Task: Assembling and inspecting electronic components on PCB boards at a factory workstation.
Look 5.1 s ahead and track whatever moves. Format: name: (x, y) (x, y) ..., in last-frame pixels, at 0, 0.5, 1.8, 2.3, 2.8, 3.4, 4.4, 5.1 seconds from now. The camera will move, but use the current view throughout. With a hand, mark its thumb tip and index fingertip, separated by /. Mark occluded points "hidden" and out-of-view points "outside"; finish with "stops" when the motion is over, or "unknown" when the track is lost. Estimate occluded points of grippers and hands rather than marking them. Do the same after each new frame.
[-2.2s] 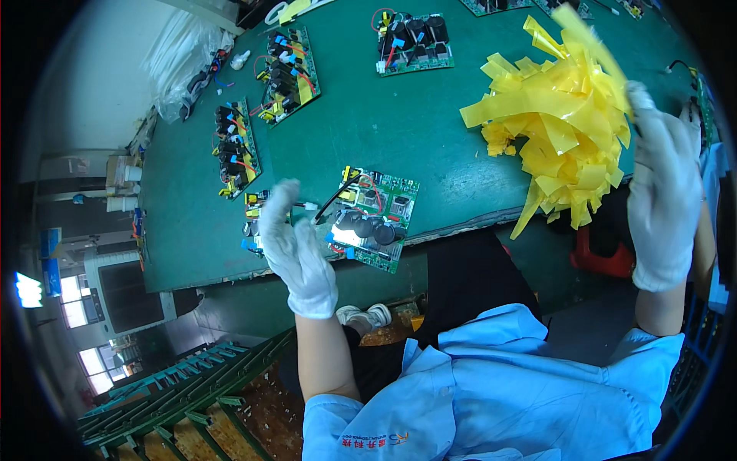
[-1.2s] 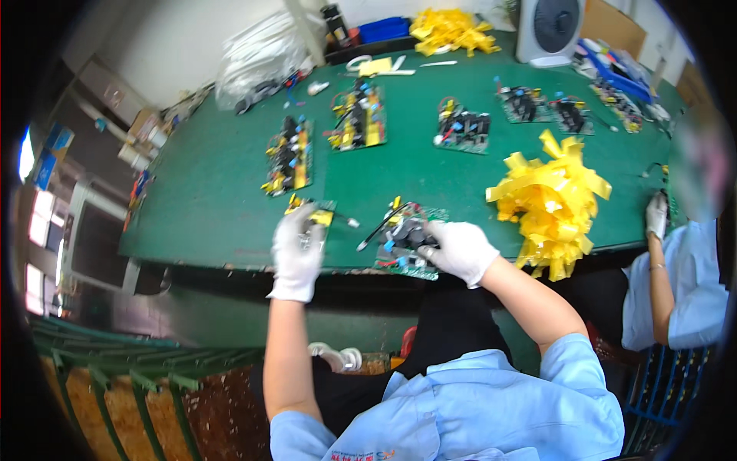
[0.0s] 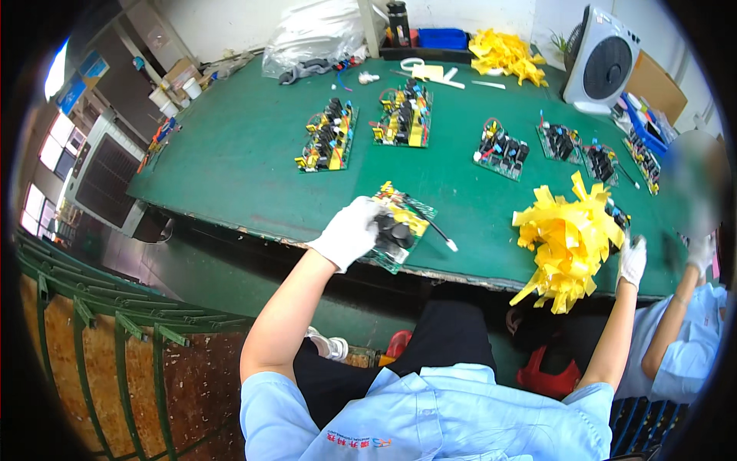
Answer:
small green circuit board with cable: (395, 228) (434, 257) (428, 261) (430, 262) (429, 263) (429, 263) (425, 260) (430, 257)
small dark scraper blade: hidden (502, 286) (450, 270) (447, 272) (449, 271) (449, 267) (445, 252) hidden
yellow tape strip: (409, 219) (409, 219) (409, 219) (409, 219) (409, 219) (409, 219) (436, 246) (439, 238)
left hand: (373, 223)/(383, 211) (454, 245)/(464, 228) (428, 241)/(433, 242) (429, 240)/(435, 237) (430, 239)/(435, 236) (431, 238)/(436, 235) (427, 237)/(446, 223) (444, 282)/(440, 208)
right hand: (626, 232)/(636, 237) (491, 300)/(507, 270) (458, 282)/(455, 270) (458, 284)/(455, 273) (459, 285)/(457, 274) (456, 280)/(456, 269) (454, 272)/(444, 256) (445, 264)/(442, 246)

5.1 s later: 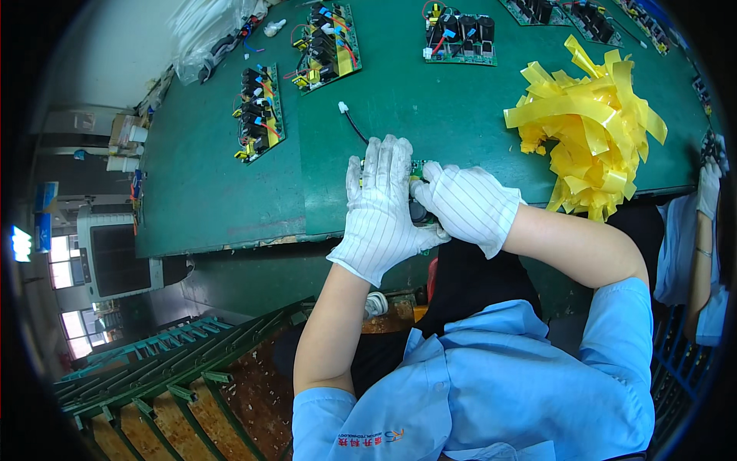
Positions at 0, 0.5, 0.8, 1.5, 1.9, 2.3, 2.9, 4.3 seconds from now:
small green circuit board with cable: (415, 202) (408, 201) (407, 199) (393, 204) (393, 204) (396, 205) (427, 187) hidden
yellow tape strip: (413, 181) (404, 186) (405, 186) (630, 121) (636, 119) hidden hidden hidden
left hand: (441, 229)/(400, 142) (444, 231)/(381, 146) (443, 230)/(382, 142) (379, 230)/(332, 175) (328, 256)/(286, 231) (304, 262)/(284, 254) (316, 259)/(299, 247) (328, 208)/(319, 202)
right hand: (434, 207)/(423, 186) (439, 209)/(430, 192) (448, 209)/(432, 192) (639, 164)/(631, 133) (627, 190)/(637, 143) (433, 215)/(441, 183) (480, 226)/(460, 197) (550, 90)/(553, 71)

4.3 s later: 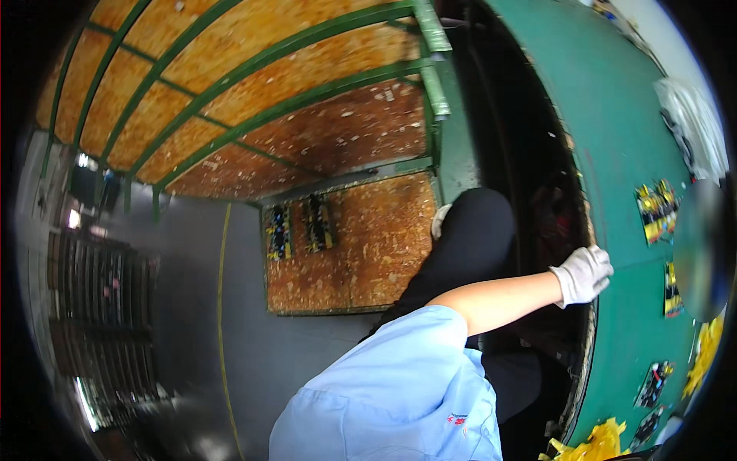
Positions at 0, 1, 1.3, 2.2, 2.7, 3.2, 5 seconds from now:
large green circuit board with capacitors: (317, 222) (317, 222) (317, 222) (328, 222) (336, 230) (383, 270) (601, 323)
left hand: (604, 284)/(608, 274) (522, 166)/(526, 156) (354, 224)/(356, 226) (332, 233)/(329, 240) (332, 236)/(331, 244) (333, 278)/(344, 276) (586, 303)/(591, 337)
right hand: (625, 452)/(630, 453) (627, 357)/(631, 359) (639, 349)/(645, 349) (629, 352)/(634, 353) (614, 367)/(617, 367) (625, 346)/(629, 342) (571, 371)/(581, 366)

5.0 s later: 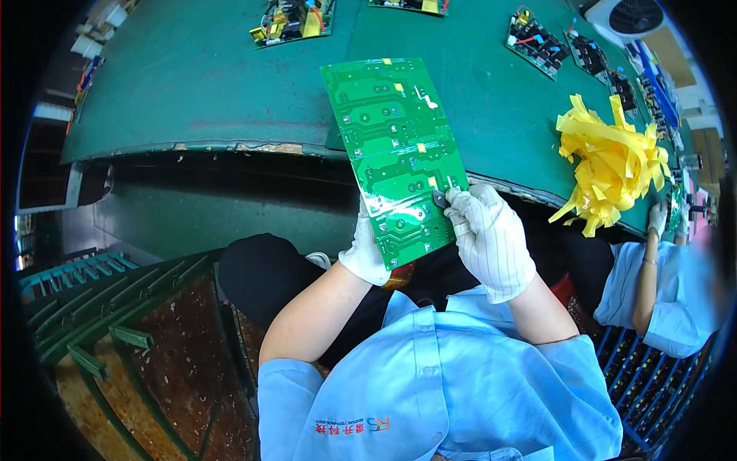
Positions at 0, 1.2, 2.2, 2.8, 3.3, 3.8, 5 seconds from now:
small dark scraper blade: (441, 199) (441, 195) (429, 154) (439, 166) (437, 166) (435, 158) (412, 100)
left hand: (364, 175)/(417, 168) (371, 179)/(430, 176) (378, 173)/(433, 167) (381, 174)/(433, 169) (382, 174)/(431, 172) (380, 176)/(429, 172) (395, 174)/(433, 167)
right hand: (454, 214)/(452, 200) (454, 208)/(452, 195) (453, 166)/(437, 140) (452, 176)/(451, 168) (451, 180)/(448, 171) (447, 171)/(441, 151) (423, 109)/(412, 90)

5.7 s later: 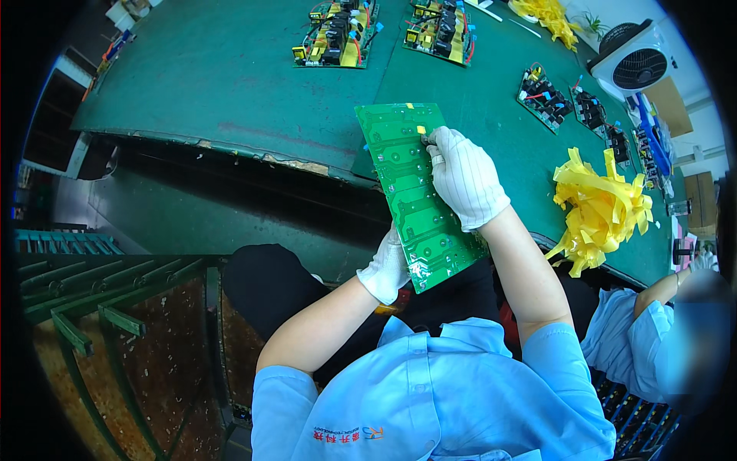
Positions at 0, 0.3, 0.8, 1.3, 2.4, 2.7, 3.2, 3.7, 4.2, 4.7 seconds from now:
small dark scraper blade: (427, 141) (424, 137) hidden hidden (426, 116) (427, 115) (425, 113) hidden hidden hidden
left hand: (408, 206)/(438, 203) (407, 204)/(438, 201) (392, 197)/(436, 194) (376, 194)/(439, 187) (377, 193)/(437, 185) (375, 194)/(436, 190) (380, 193)/(441, 189) (380, 198)/(437, 189) (364, 195)/(402, 182) (357, 185)/(402, 180)
right hand: (434, 147)/(432, 143) (432, 143)/(426, 133) (457, 117)/(444, 111) (433, 112)/(425, 100) (434, 123)/(432, 99) (434, 121)/(432, 95) (429, 120)/(422, 99) (440, 108)/(424, 98) (511, 207)/(503, 188) (553, 218)/(554, 204)

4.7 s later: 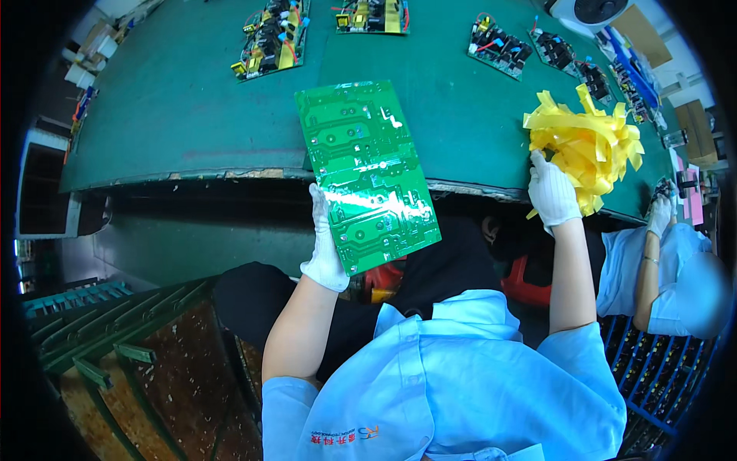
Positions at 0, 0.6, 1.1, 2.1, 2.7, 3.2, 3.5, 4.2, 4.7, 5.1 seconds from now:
large green circuit board with capacitors: (367, 175) (366, 175) (366, 176) (371, 176) (367, 168) (393, 119) (406, 119) (398, 127) (392, 132) (391, 134)
small dark scraper blade: hidden (402, 176) (396, 178) (451, 163) (489, 165) (515, 167) (480, 168) (492, 159) (463, 186) (463, 188)
left hand: (307, 181)/(359, 165) (312, 179)/(364, 163) (313, 179)/(365, 165) (313, 182)/(371, 166) (346, 203)/(350, 164) (358, 162)/(393, 98) (413, 186)/(428, 122) (472, 101)/(457, 93) (476, 127)/(438, 135) (476, 127)/(440, 134)
right hand: (535, 171)/(534, 155) (413, 186)/(408, 175) (411, 188)/(404, 178) (452, 169)/(451, 154) (533, 175)/(536, 163) (509, 176)/(514, 160) (488, 182)/(487, 168) (495, 170)/(498, 155) (473, 198)/(472, 190) (471, 199)/(470, 190)

